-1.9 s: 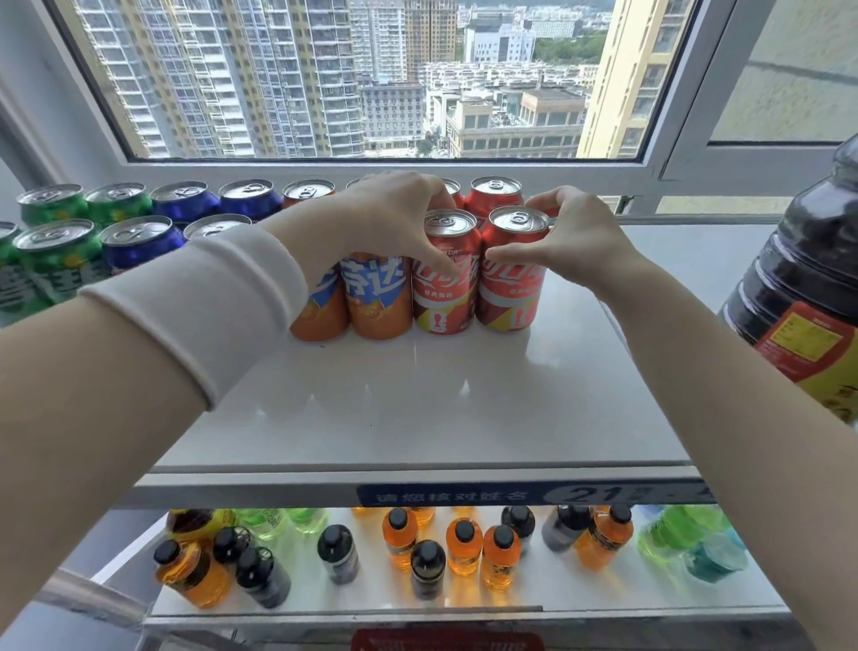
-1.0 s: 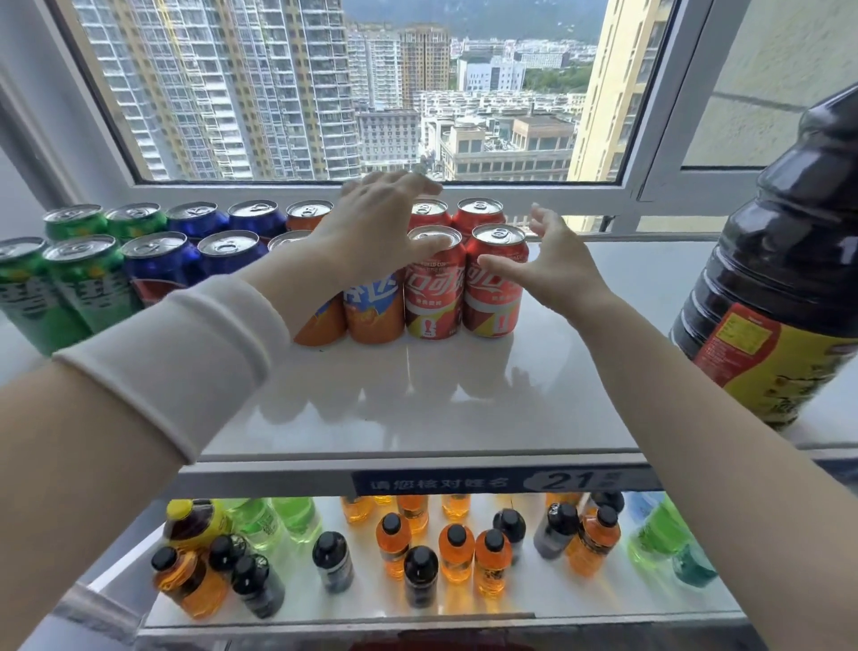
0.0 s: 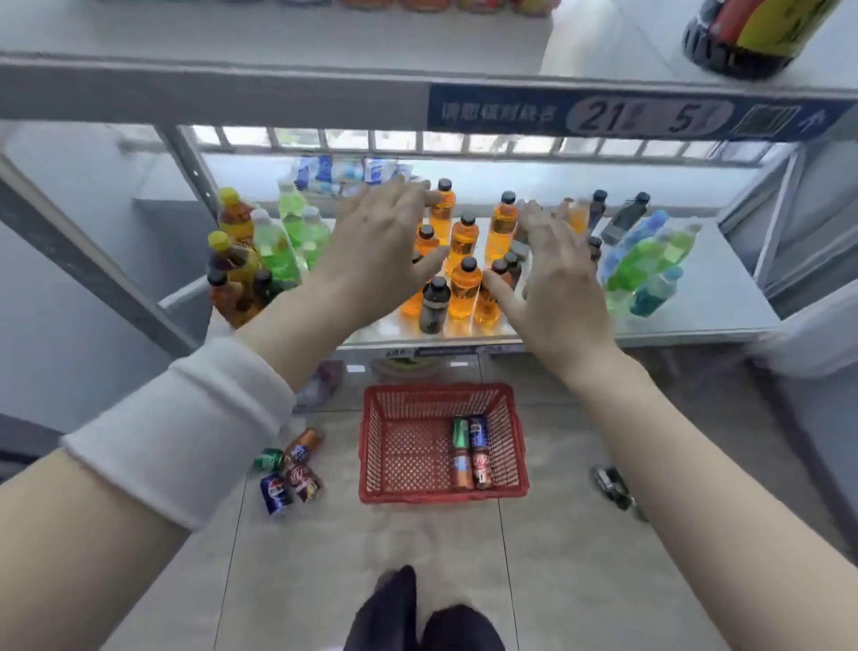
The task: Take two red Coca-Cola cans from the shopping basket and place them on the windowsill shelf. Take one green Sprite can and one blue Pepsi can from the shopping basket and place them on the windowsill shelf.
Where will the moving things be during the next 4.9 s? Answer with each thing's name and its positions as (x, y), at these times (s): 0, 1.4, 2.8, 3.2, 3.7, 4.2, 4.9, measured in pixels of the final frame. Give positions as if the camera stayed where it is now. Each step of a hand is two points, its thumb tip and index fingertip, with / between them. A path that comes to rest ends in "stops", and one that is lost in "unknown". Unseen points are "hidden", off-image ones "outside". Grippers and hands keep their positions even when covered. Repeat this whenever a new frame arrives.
green Sprite can: (460, 432) (460, 432) (450, 430) (452, 441) (464, 434) (387, 323) (270, 75)
blue Pepsi can: (479, 431) (479, 431) (470, 428) (478, 430) (511, 416) (460, 304) (370, 71)
left hand: (445, 242)/(436, 189) (466, 469)/(458, 454) (459, 431)/(450, 432) (464, 441)/(447, 444) (486, 441)/(459, 424) (414, 336)/(370, 299) (282, 68)/(239, 27)
right hand: (484, 269)/(519, 208) (493, 488)/(505, 465) (462, 433)/(471, 432) (471, 440)/(478, 434) (502, 437)/(513, 402) (446, 338)/(457, 280) (321, 70)/(361, 17)

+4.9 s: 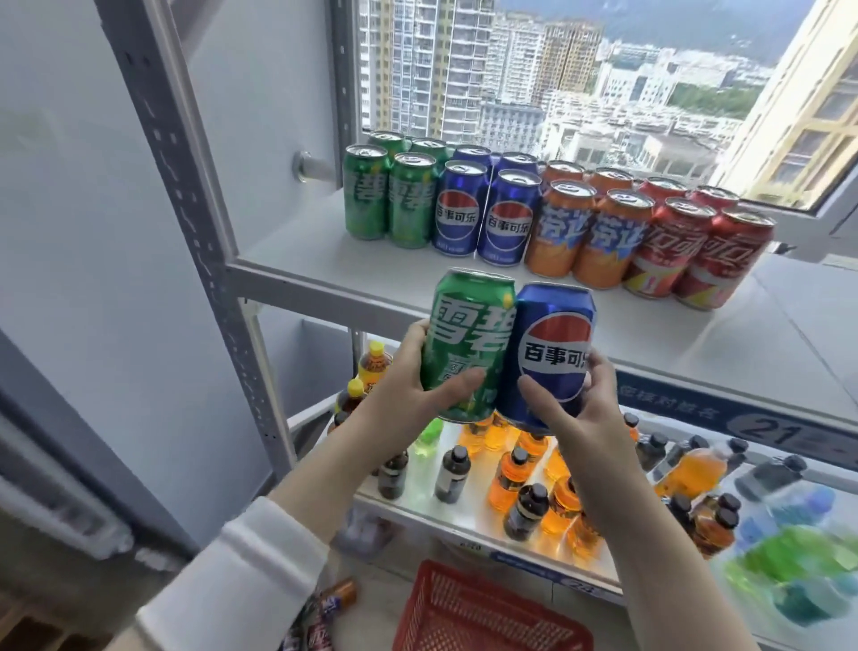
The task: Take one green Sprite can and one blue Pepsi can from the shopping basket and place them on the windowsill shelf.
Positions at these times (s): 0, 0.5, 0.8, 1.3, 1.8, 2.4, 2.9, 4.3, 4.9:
green Sprite can: (468, 344) (377, 226) (342, 205) (345, 218) (345, 216) (351, 216) (350, 213) (346, 227) (346, 227)
blue Pepsi can: (547, 356) (519, 264) (514, 248) (506, 254) (519, 253) (518, 248) (514, 245) (504, 253) (504, 253)
left hand: (492, 377)/(466, 331) (391, 254)/(366, 210) (346, 230)/(330, 191) (344, 241)/(335, 200) (345, 238)/(340, 201) (352, 238)/(346, 202) (360, 243)/(333, 192) (476, 419)/(448, 347) outside/(485, 641)
right hand: (522, 386)/(556, 332) (476, 288)/(524, 242) (466, 268)/(523, 227) (464, 275)/(511, 236) (482, 273)/(524, 239) (482, 268)/(532, 232) (484, 267)/(538, 230) (580, 475)/(651, 422) outside

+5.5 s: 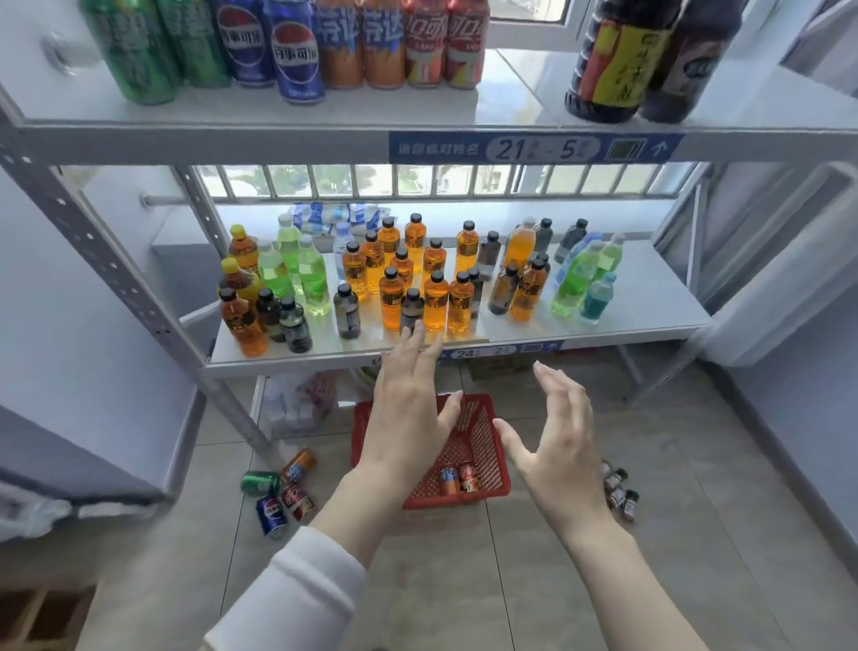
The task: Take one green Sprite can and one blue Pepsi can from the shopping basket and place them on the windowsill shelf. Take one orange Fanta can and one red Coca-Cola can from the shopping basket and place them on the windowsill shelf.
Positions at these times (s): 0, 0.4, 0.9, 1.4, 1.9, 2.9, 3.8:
orange Fanta can: (449, 481) (449, 481) (449, 481) (449, 481) (445, 482) (431, 459) (411, 337)
red Coca-Cola can: (469, 477) (469, 477) (469, 477) (469, 477) (465, 483) (455, 455) (457, 337)
left hand: (460, 387)/(439, 328) (476, 393)/(459, 344) (457, 431)/(442, 416) (448, 482)/(448, 482) (453, 484)/(445, 479) (441, 461)/(419, 452) (432, 349)/(399, 322)
right hand: (496, 420)/(534, 365) (510, 430)/(540, 384) (484, 449)/(504, 442) (463, 472)/(469, 473) (459, 480)/(472, 480) (446, 456)/(455, 447) (443, 344)/(461, 327)

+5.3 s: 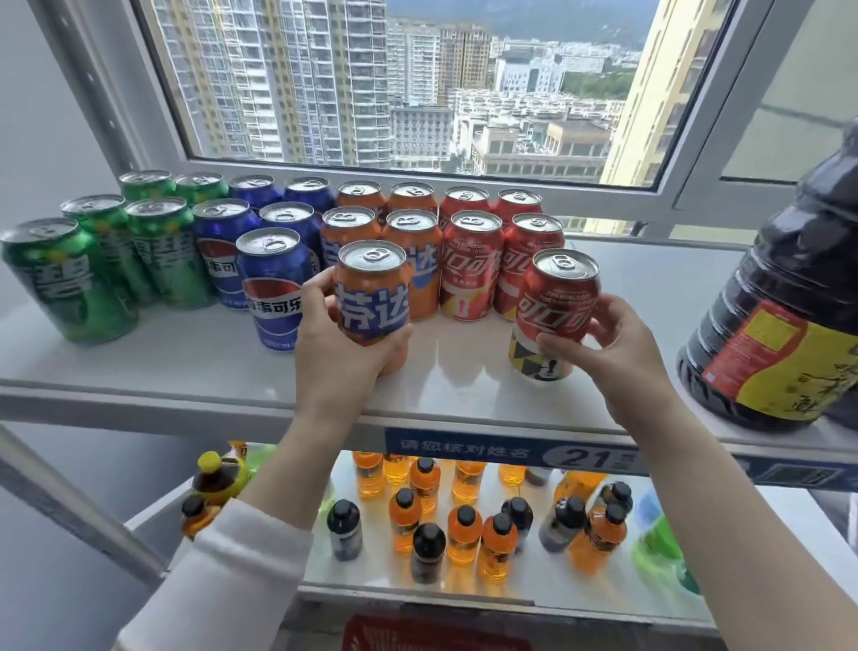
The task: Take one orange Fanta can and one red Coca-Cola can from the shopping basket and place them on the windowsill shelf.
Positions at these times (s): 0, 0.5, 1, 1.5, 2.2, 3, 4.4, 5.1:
orange Fanta can: (373, 306) (366, 311) (370, 315) (354, 303) (350, 296) (360, 312) hidden hidden
red Coca-Cola can: (554, 314) (542, 312) (540, 313) (541, 307) (541, 301) (539, 303) hidden hidden
left hand: (409, 330)/(346, 269) (404, 338)/(328, 269) (390, 320)/(396, 233) (376, 299)/(381, 235) (371, 294)/(379, 227) (400, 281)/(390, 210) outside outside
right hand: (537, 341)/(565, 296) (521, 337)/(555, 290) (508, 292)/(559, 232) (521, 282)/(565, 225) (526, 278)/(560, 216) (525, 274)/(580, 216) outside outside

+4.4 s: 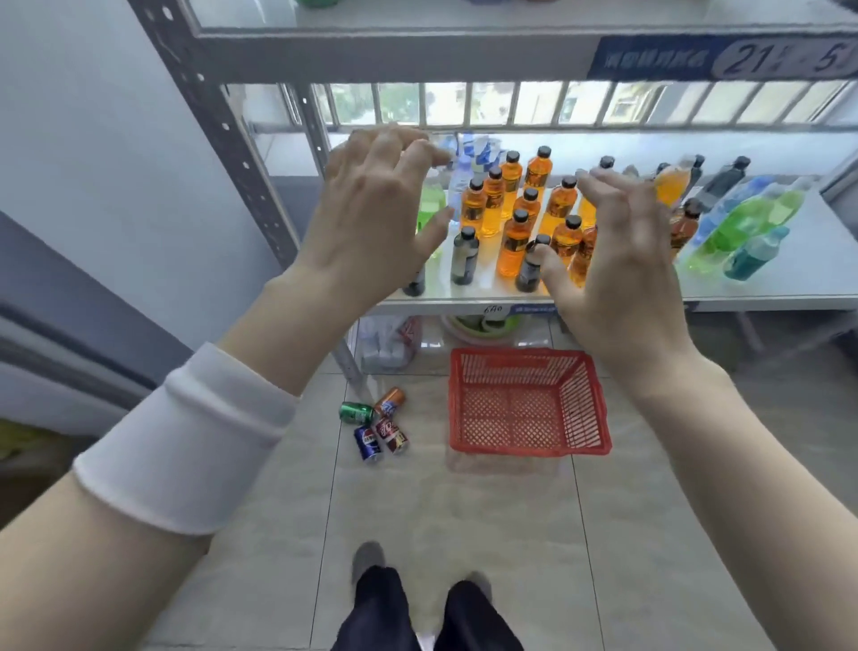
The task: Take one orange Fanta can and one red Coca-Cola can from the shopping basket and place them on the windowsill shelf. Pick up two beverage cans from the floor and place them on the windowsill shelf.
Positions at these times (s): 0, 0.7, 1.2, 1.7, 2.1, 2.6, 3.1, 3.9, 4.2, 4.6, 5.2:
orange Fanta can: (390, 401) (390, 401) (390, 401) (390, 401) (390, 401) (387, 406) (393, 401) (413, 402) (416, 403) (397, 408) (350, 373)
red Coca-Cola can: (391, 435) (391, 435) (391, 435) (391, 435) (391, 435) (391, 435) (391, 435) (393, 435) (391, 426) (365, 419) (293, 376)
left hand: (448, 202)/(434, 153) (179, 306)/(196, 273) (251, 321)/(249, 300) (321, 408)/(323, 395) (354, 419)/(353, 409) (354, 414)/(356, 402) (358, 417)/(359, 407) (385, 437)/(398, 419) (389, 432)/(399, 412) (365, 424)/(366, 404) (288, 361)/(319, 373)
right hand: (544, 244)/(582, 182) (280, 329)/(304, 277) (335, 335)/(353, 299) (385, 410)/(393, 389) (393, 408)/(393, 387) (396, 406)/(385, 390) (399, 404)/(393, 387) (404, 407)/(418, 397) (407, 406)/(419, 398) (387, 411)/(398, 403) (334, 376)/(348, 367)

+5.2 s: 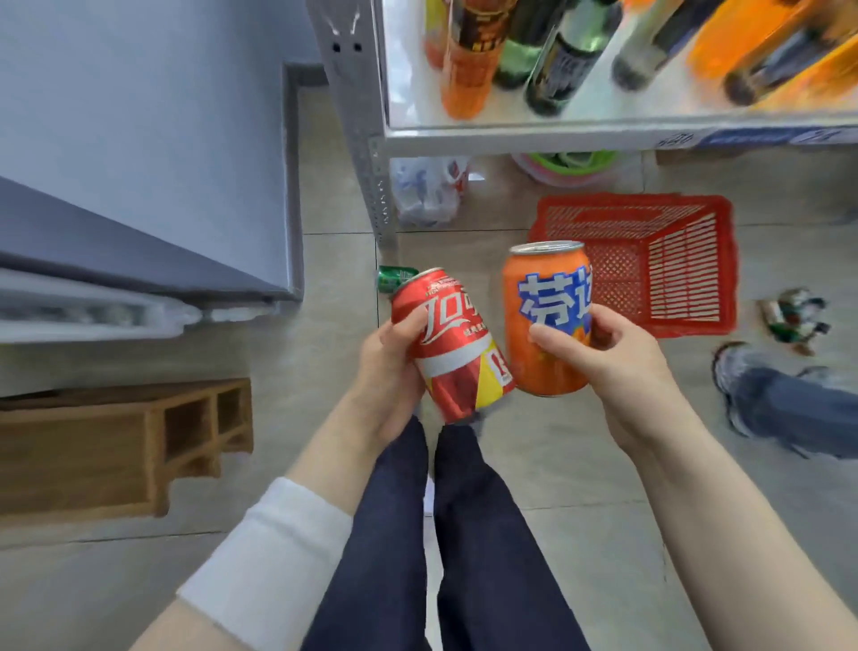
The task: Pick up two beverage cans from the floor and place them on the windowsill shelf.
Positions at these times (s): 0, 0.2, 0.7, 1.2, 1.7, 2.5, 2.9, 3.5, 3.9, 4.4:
orange Fanta can: (548, 318) (658, 351) hidden hidden hidden hidden hidden hidden hidden hidden
red Coca-Cola can: (452, 345) (484, 366) hidden hidden hidden hidden hidden hidden hidden hidden
left hand: (449, 320)/(460, 307) (462, 310)/(497, 304) unknown
right hand: (527, 333)/(540, 305) (607, 357)/(613, 321) unknown

